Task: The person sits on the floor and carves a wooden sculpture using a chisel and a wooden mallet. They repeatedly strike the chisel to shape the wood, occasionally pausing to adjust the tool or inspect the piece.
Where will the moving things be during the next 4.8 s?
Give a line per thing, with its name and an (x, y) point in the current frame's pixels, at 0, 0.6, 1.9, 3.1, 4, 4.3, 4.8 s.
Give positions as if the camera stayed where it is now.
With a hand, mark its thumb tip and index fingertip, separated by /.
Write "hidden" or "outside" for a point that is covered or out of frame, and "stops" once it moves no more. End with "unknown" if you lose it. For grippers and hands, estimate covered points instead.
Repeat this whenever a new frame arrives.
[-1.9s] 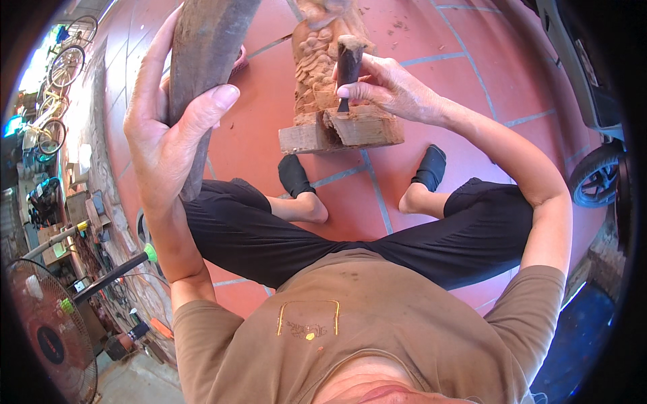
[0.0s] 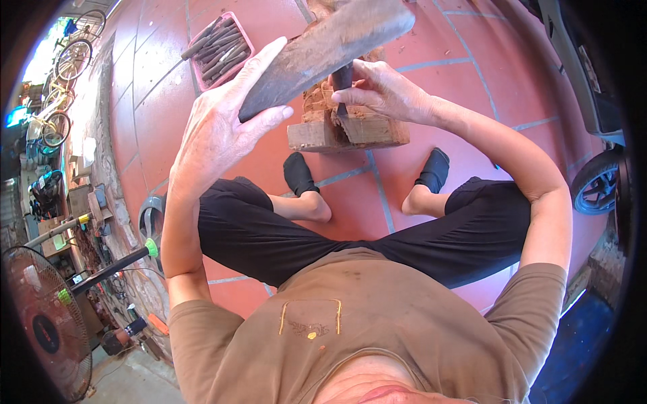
long flat wooden mallet: (288, 76) (271, 65) (321, 79) (306, 73) (252, 82) (311, 91) (310, 90)
dark-handled chisel: (342, 83) (359, 77) (367, 91) (347, 90) (363, 77) stops
left hand: (281, 107)/(267, 37) (289, 102)/(274, 25) (309, 111)/(315, 44) (306, 103)/(286, 35) (275, 111)/(237, 58) (310, 124)/(277, 64) (311, 122)/(279, 61)
right hand: (337, 97)/(334, 83) (353, 97)/(346, 84) (365, 95)/(358, 82) (346, 106)/(356, 88) (357, 99)/(371, 81) (353, 99)/(369, 81) (357, 100)/(365, 81)

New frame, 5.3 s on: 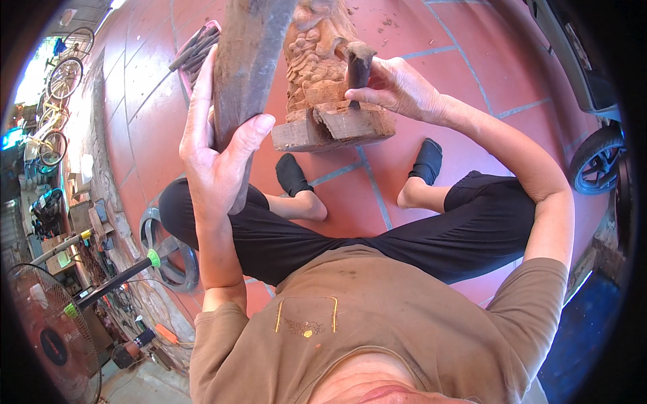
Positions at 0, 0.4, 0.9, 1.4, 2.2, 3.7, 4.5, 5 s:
long flat wooden mallet: (243, 86) (283, 86) (291, 83) (327, 71) (313, 53) (323, 35) (364, 29) outside
dark-handled chisel: (357, 76) (351, 79) (361, 74) (359, 84) (357, 76) (386, 79) (379, 80) (395, 79)
left hand: (273, 116)/(228, 60) (291, 124)/(255, 60) (294, 123)/(269, 60) (303, 112)/(294, 29) (304, 89)/(304, 23) (329, 75)/(321, 8) (340, 62)/outside (361, 25)/outside
right hand: (350, 97)/(361, 82) (346, 97)/(355, 82) (353, 94)/(357, 79) (352, 98)/(359, 82) (350, 91)/(353, 77) (373, 88)/(370, 75) (368, 90)/(367, 67) (383, 84)/(378, 76)

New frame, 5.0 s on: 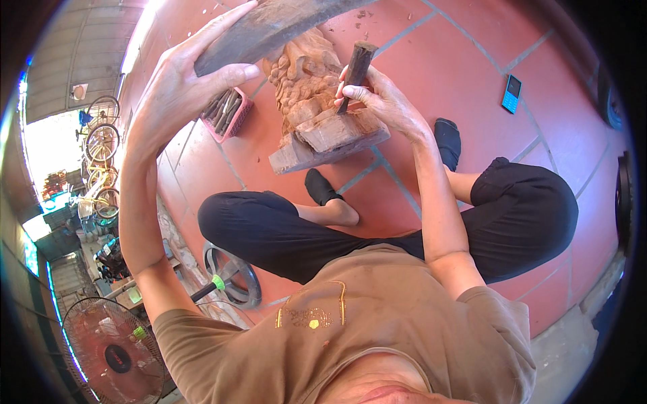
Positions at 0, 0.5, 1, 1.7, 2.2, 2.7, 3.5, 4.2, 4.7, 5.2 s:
long flat wooden mallet: (248, 38) (291, 43) (279, 42) (282, 46) (330, 32) (325, 24) (262, 67) (263, 73) (266, 74) (280, 76)
dark-handled chisel: (355, 77) (350, 80) (362, 75) (365, 77) (369, 76) (375, 75) (381, 73) (363, 77) (366, 78) (358, 81)
left hand: (256, 68)/(250, 8) (278, 78)/(286, 15) (278, 77)/(280, 18) (290, 76)/(283, 16) (319, 58)/(337, 7) (314, 50)/(325, 8) (266, 87)/(254, 59) (265, 100)/(250, 67) (271, 101)/(254, 65) (288, 103)/(268, 57)
right hand: (344, 88)/(340, 81) (341, 89)/(337, 83) (351, 83)/(347, 77) (352, 87)/(351, 80) (356, 85)/(354, 79) (363, 84)/(361, 77) (370, 77)/(368, 69) (350, 96)/(353, 78) (353, 94)/(357, 77) (347, 99)/(353, 78)

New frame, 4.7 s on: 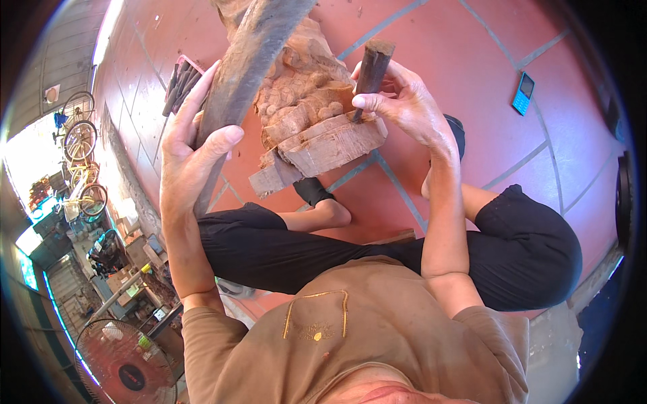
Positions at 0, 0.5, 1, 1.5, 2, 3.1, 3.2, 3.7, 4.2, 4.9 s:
long flat wooden mallet: (233, 86) (251, 92) (300, 92) (275, 105) (258, 96) (238, 85) (227, 92) (263, 112) (240, 107) (161, 227)
dark-handled chisel: (369, 81) (358, 83) (372, 86) (366, 91) (375, 81) (374, 81) (376, 81) (375, 83) (401, 71) (314, 103)
left hand: (243, 128)/(217, 71) (265, 132)/(234, 63) (299, 138)/(285, 60) (299, 134)/(287, 49) (279, 134)/(245, 51) (251, 127)/(216, 65) (245, 129)/(210, 68) (277, 145)/(253, 73) (257, 133)/(229, 74) (153, 223)/(156, 192)
right hand: (351, 103)/(356, 78) (344, 107)/(350, 77) (354, 102)/(356, 73) (348, 105)/(352, 77) (357, 95)/(364, 76) (357, 96)/(364, 77) (357, 97)/(365, 77) (352, 102)/(360, 81) (382, 77)/(388, 60) (297, 118)/(301, 82)

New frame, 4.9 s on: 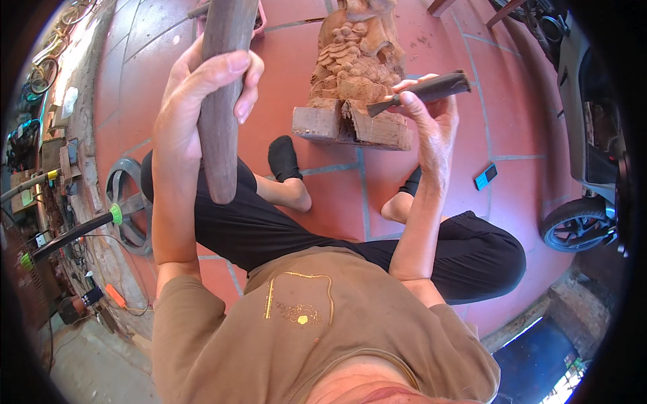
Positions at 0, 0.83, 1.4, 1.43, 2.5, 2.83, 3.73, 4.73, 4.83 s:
long flat wooden mallet: (224, 71) (264, 77) (293, 63) (293, 61) (345, 30) (354, 64) (338, 57) (242, 26) (236, 26)
dark-handled chisel: (420, 94) (385, 97) (384, 94) (384, 92) (381, 87) (365, 94) (367, 92) (383, 86) (382, 87)
left hand: (243, 51)/(257, 34) (298, 80)/(287, 47) (326, 97)/(309, 50) (325, 97)/(309, 49) (359, 78)/outside (335, 97)/(356, 33) (320, 93)/(333, 32) (274, 48)/outside (278, 49)/outside
right hand: (403, 93)/(417, 76) (360, 105)/(380, 83) (358, 102)/(380, 81) (357, 101)/(380, 79) (354, 95)/(374, 73) (352, 93)/(368, 75) (350, 93)/(368, 74) (356, 96)/(374, 72) (355, 97)/(373, 73)

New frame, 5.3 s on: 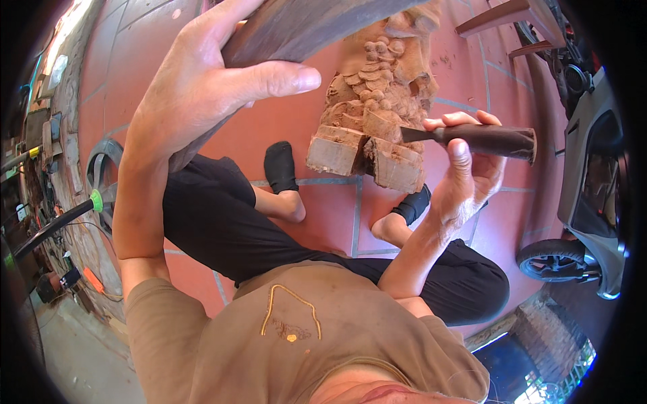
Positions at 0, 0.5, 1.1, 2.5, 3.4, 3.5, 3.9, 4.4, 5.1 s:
long flat wooden mallet: (273, 38) (277, 43) (252, 37) (237, 101) (255, 116) (243, 110) (222, 110) (256, 127) (184, 116)
dark-handled chisel: (470, 138) (375, 91) (337, 106) (343, 94) (369, 93) (369, 93) (337, 85) (317, 95) (310, 93)
left hand: (294, 62)/outside (281, 88)/(264, 7) (276, 98)/(244, 17) (275, 140)/(250, 87) (283, 143)/(264, 95) (274, 133)/(256, 84) (263, 129)/(238, 72) (268, 138)/(250, 92) (215, 117)/(204, 101)
right hand: (443, 133)/(469, 106) (358, 110)/(364, 78) (344, 124)/(342, 91) (335, 114)/(340, 85) (352, 106)/(358, 85) (350, 105)/(357, 84) (326, 105)/(329, 80) (307, 108)/(312, 81) (308, 108)/(315, 83)

